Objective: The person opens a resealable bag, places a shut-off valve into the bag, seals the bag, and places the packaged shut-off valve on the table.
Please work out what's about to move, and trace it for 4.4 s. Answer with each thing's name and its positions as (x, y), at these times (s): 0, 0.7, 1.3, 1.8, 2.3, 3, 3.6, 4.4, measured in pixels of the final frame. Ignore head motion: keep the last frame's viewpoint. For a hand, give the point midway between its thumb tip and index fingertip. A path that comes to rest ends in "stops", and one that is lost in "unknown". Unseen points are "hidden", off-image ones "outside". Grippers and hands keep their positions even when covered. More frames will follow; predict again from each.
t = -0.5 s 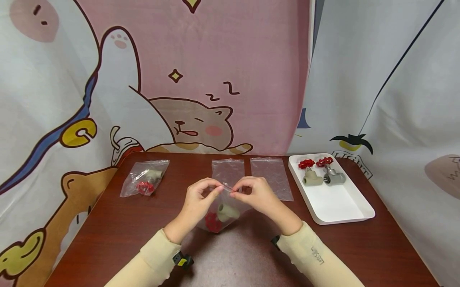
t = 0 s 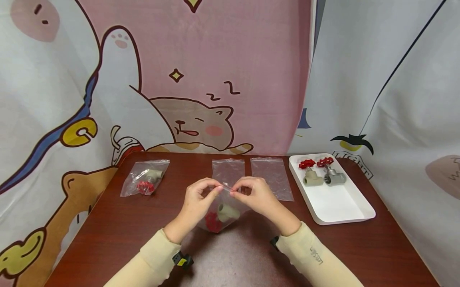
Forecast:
right hand: (236, 194) (245, 197) (255, 202) (257, 203) (276, 199) (374, 201) (379, 209) (381, 210)

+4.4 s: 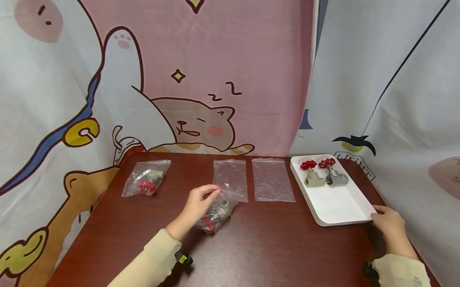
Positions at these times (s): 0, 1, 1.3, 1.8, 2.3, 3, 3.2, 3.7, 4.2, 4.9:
clear zip bag containing a red-handled valve: (217, 210) (218, 202) (209, 193) (193, 176) (194, 174) (194, 174) (194, 174) (192, 175) stops
left hand: (227, 192) (218, 203) (209, 194) (195, 178) (195, 176) (193, 171) (189, 168) (183, 169) (195, 167) (227, 180)

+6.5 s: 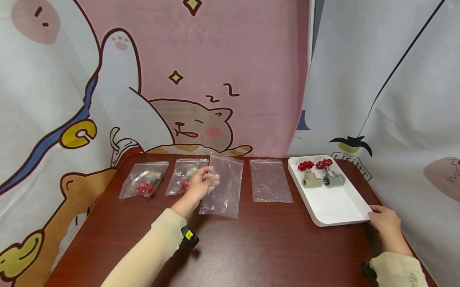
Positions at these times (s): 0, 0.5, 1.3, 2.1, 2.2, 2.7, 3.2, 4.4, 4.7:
clear resealable bag: (223, 187) (219, 189) (218, 193) (218, 195) (218, 194) (217, 196) (214, 198) (213, 206) (216, 207)
left hand: (220, 174) (214, 174) (215, 181) (218, 183) (218, 183) (216, 183) (214, 177) (231, 196) (230, 196)
right hand: (380, 211) (379, 207) (300, 186) (251, 182) (249, 183) (250, 185) (247, 191) (238, 197) (237, 196)

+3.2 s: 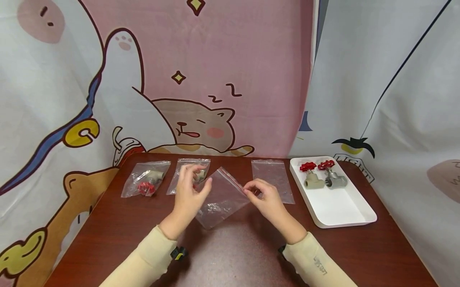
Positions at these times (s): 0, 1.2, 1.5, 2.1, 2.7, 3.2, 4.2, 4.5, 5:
clear resealable bag: (216, 198) (215, 206) (217, 208) (222, 209) (219, 209) (217, 209) (215, 209) (216, 205) (215, 203)
left hand: (216, 177) (233, 196) (232, 196) (231, 198) (224, 178) (227, 183) (233, 187) (230, 184) (223, 182)
right hand: (249, 191) (239, 198) (239, 197) (247, 191) (245, 193) (246, 191) (235, 206) (237, 206) (269, 179)

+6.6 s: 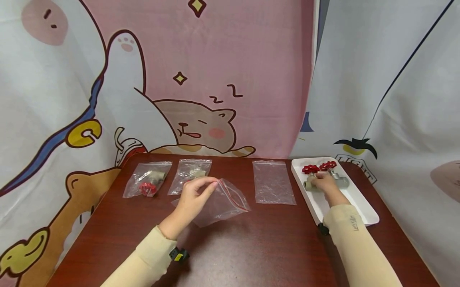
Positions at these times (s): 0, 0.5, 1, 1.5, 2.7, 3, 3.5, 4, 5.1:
beige shut-off valve with red handwheel: (312, 178) (312, 179) (312, 180) (310, 180) (305, 174) (297, 177) (274, 184) (259, 184) (245, 188)

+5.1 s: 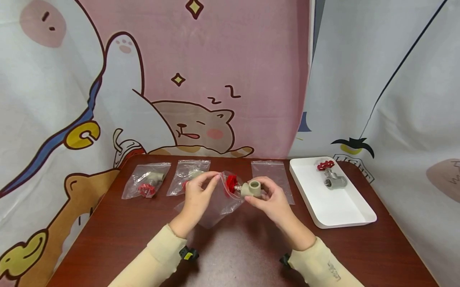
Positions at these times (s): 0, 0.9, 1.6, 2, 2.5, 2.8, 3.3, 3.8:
clear resealable bag: (214, 203) (215, 205) (216, 205) (217, 205) (219, 203) (218, 200) (221, 202) (224, 204)
beige shut-off valve with red handwheel: (244, 187) (237, 197) (227, 207) (225, 208) (228, 206) (226, 202) (229, 204) (226, 211)
left hand: (225, 176) (233, 183) (235, 184) (232, 184) (231, 184) (229, 181) (224, 180) (222, 182)
right hand: (252, 191) (246, 193) (235, 202) (234, 206) (243, 203) (251, 207) (258, 203) (260, 200)

